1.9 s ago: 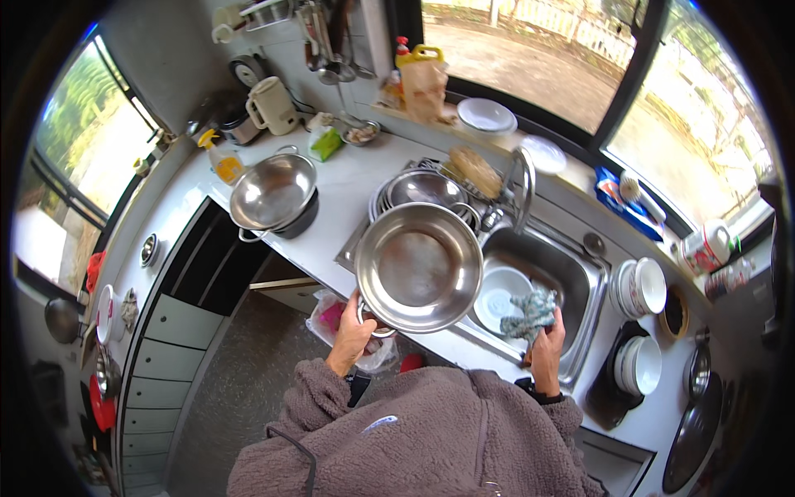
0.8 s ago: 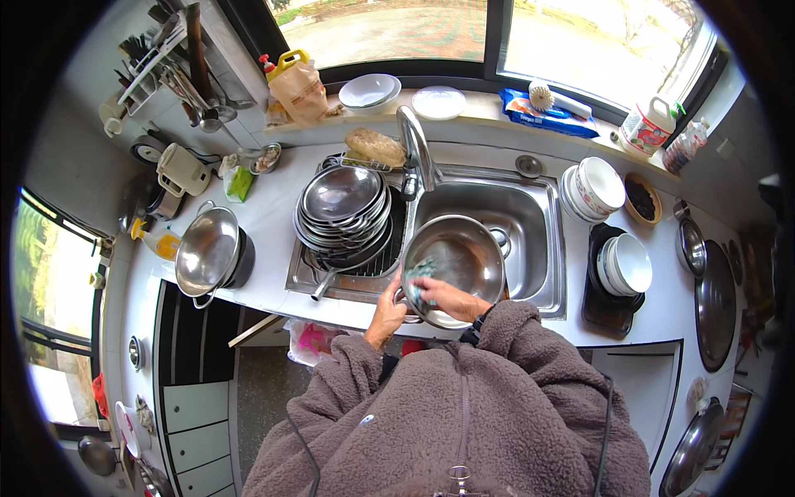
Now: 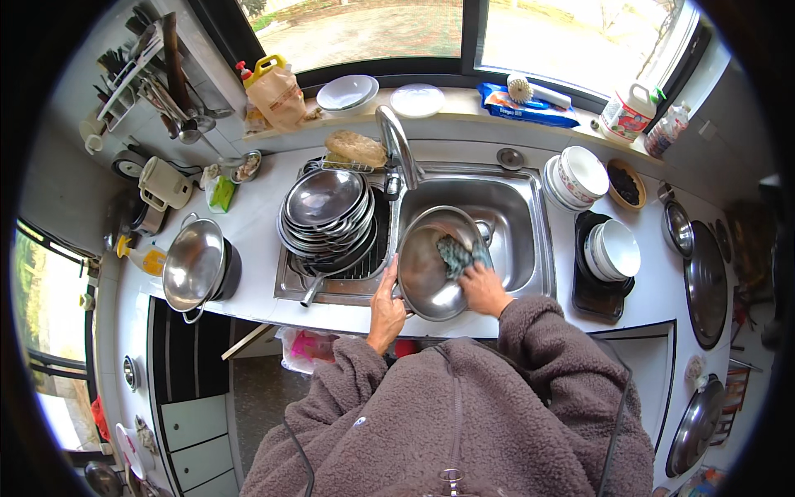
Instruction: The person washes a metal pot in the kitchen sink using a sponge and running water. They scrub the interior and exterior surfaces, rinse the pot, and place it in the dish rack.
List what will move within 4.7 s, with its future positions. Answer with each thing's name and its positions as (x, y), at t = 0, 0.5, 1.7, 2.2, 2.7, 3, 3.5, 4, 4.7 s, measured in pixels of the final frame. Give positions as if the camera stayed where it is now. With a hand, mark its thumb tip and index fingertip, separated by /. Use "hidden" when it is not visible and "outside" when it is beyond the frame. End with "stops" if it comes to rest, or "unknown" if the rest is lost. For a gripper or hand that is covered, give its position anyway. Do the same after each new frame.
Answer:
two-handled steel pot: (441, 262) (449, 261) (442, 258) (433, 266) (443, 271) (466, 246) (454, 242) (445, 248) (431, 265)
green patterned dishcloth: (460, 256) (422, 269) (447, 289) (433, 302) (486, 269) (551, 226) (450, 240) (460, 221) (440, 251)
left hand: (395, 301)/(398, 255) (397, 300)/(400, 254) (407, 300)/(398, 256) (407, 314)/(409, 278) (438, 306)/(440, 300) (443, 248)/(445, 255) (427, 250)/(430, 259) (422, 246)/(425, 265) (395, 263)/(406, 267)
right hand: (466, 294)/(461, 282) (417, 280)/(407, 251) (447, 303)/(457, 301) (434, 314)/(444, 302) (497, 250)/(484, 253) (555, 229)/(550, 224) (436, 270)/(436, 244) (453, 223)/(456, 203) (435, 242)/(437, 221)

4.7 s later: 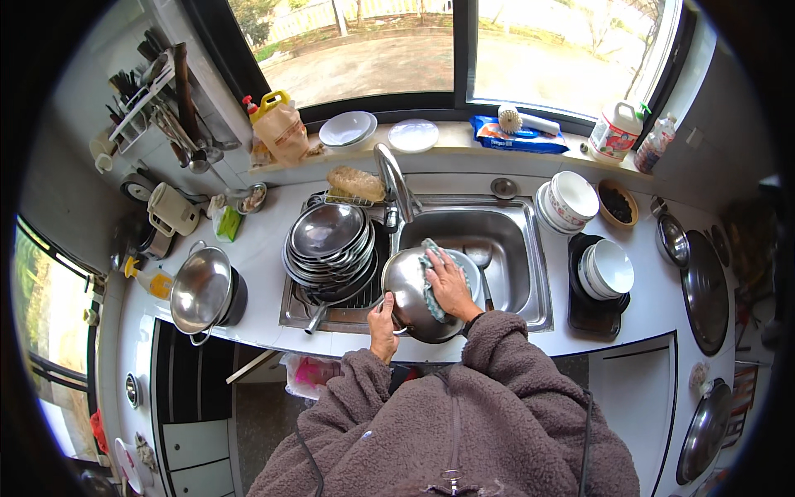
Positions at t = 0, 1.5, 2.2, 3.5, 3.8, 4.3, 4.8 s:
two-handled steel pot: (424, 294) (431, 288) (441, 278) (432, 283) (421, 291) (432, 305) (422, 312)
green patterned dishcloth: (432, 281) (473, 278) (458, 292) (453, 303) (477, 283) (431, 267) (466, 287)
left hand: (388, 293)/(399, 297) (389, 305)/(405, 301) (408, 287)/(417, 296) (402, 278)/(416, 289) (378, 292)/(393, 296) (391, 315)/(396, 319) (369, 314)/(381, 319)
right hand: (426, 272)/(429, 251) (458, 282)/(474, 262) (478, 262)/(495, 243) (451, 255)/(445, 239) (496, 253)/(484, 254) (438, 257)/(431, 247) (476, 287)/(464, 295)

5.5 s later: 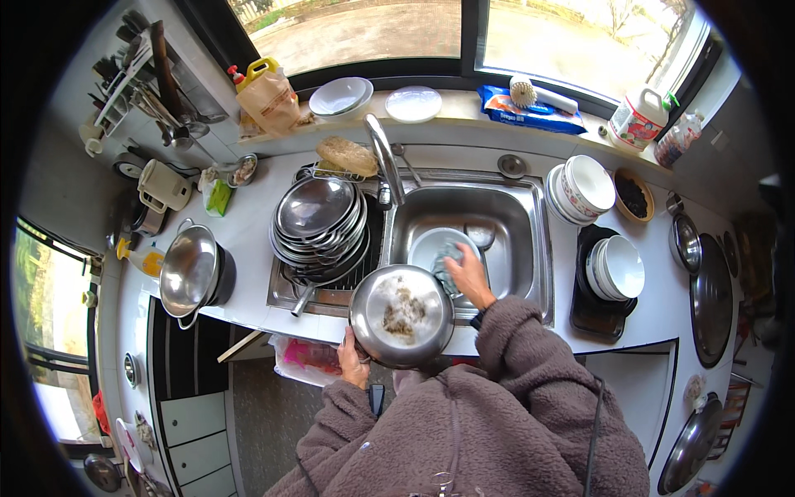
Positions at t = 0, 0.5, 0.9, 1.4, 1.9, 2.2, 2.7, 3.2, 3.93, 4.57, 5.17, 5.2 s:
two-handled steel pot: (401, 316) (389, 328) (375, 342) (381, 344) (381, 344) (376, 347) (375, 343) (379, 337) (382, 338) stops
green patterned dishcloth: (448, 266) (477, 293) (489, 273) (501, 252) hidden hidden hidden hidden hidden hidden hidden hidden
white bowl: (437, 255) (437, 255) (437, 255) (440, 251) (480, 261) stops
left hand: (345, 328)/(357, 324) (335, 350)/(347, 345) (323, 367)/(334, 359) (329, 369)/(340, 364) (326, 366)/(338, 361) (321, 368)/(333, 361) (322, 365)/(335, 358) (328, 360)/(342, 355) (333, 361)/(345, 358) stops
right hand: (447, 257)/(455, 243) (475, 278)/(470, 284) (492, 253)/(491, 244) (418, 277)/(419, 266) (404, 231)/(405, 228) (387, 234)/(385, 231) (377, 212)/(365, 224) (378, 213)/(363, 223) (369, 217)/(361, 223) (375, 224)/(373, 220) stops

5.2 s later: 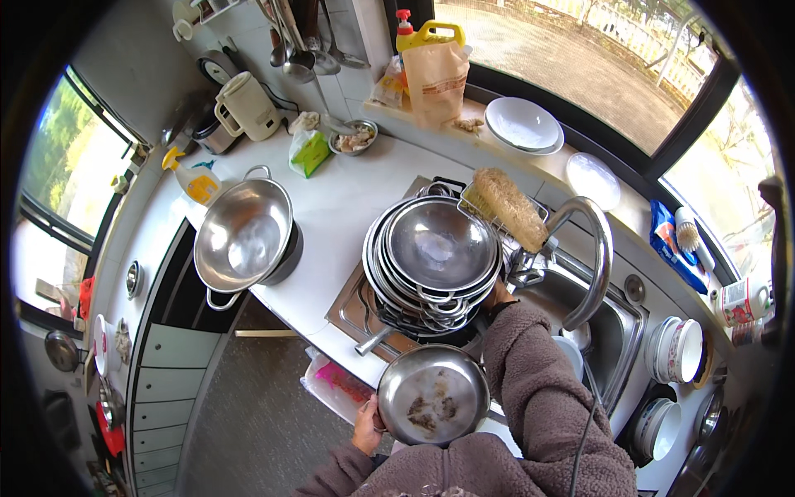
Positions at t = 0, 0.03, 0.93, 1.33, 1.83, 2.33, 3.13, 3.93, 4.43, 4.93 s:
two-handled steel pot: (432, 395) (433, 396) (431, 393) (428, 392) (433, 395) (466, 380) (478, 381) (485, 387) stops
steel wool scrubber: hidden hidden hidden hidden (515, 309) (527, 358) (494, 369) (474, 404) (477, 403) (483, 396)
left hand: (371, 397)/(385, 398) (371, 397)/(385, 398) (368, 394)/(382, 395) (366, 391)/(381, 391) (372, 390)/(387, 388) (407, 374)/(416, 373) (424, 375)/(433, 376) (430, 378)/(437, 377) stops
right hand: (476, 272)/(470, 265) (477, 272)/(470, 266) (492, 260)/(473, 257) (490, 278)/(486, 270) (542, 310)/(534, 300) (562, 349)/(549, 344) (500, 381)/(505, 376) (489, 405)/(476, 396) (493, 399)/(481, 395) (495, 401)/(494, 390)

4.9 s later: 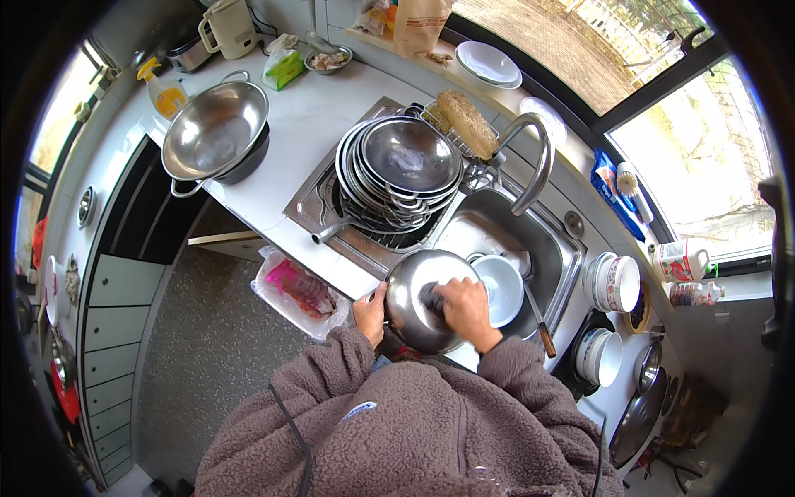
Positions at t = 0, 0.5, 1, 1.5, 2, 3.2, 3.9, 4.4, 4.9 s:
steel wool scrubber: (432, 298) (442, 293) (459, 266) (448, 266) (435, 295) (438, 332) (436, 329) (444, 337) (423, 320)
left hand: (382, 285)/(387, 289) (383, 284)/(387, 286) (385, 278)/(378, 281) (444, 324)/(418, 268) (438, 332)/(417, 272) (433, 342)/(428, 274) (429, 345)/(426, 273) stops
right hand: (444, 304)/(442, 293) (450, 294)/(451, 287) (456, 283)/(465, 262) (449, 275)/(457, 258) (443, 301)/(440, 291) (449, 332)/(439, 326) (449, 333)/(439, 327) (452, 333)/(441, 327) (439, 325)/(428, 317)

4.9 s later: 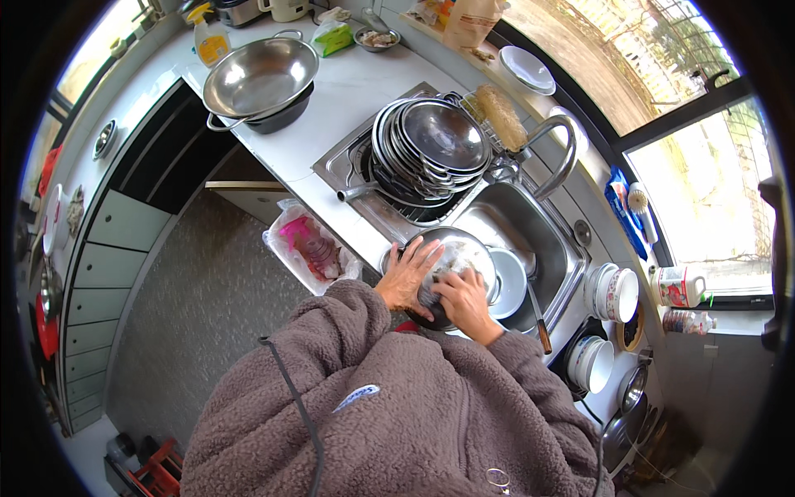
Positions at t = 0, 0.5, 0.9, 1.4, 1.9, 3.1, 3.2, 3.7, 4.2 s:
steel wool scrubber: (431, 294) (470, 279) (472, 283) (461, 305) (465, 303) (469, 282) (465, 288) (484, 266) (472, 249)
left hand: (428, 322)/(440, 248) (430, 319)/(441, 243) (455, 316)/(458, 247) (450, 320)/(458, 249) (452, 317)/(460, 247) (442, 268)/(449, 240) (443, 269)/(448, 240) (443, 278)/(449, 245) (443, 280)/(451, 247)
right hand: (445, 301)/(436, 292) (477, 288)/(480, 278) (477, 294)/(480, 282) (475, 307)/(473, 300) (481, 307)/(474, 299) (467, 287)/(476, 273) (462, 295)/(472, 286) (473, 269)/(485, 264) (464, 253)/(477, 246)

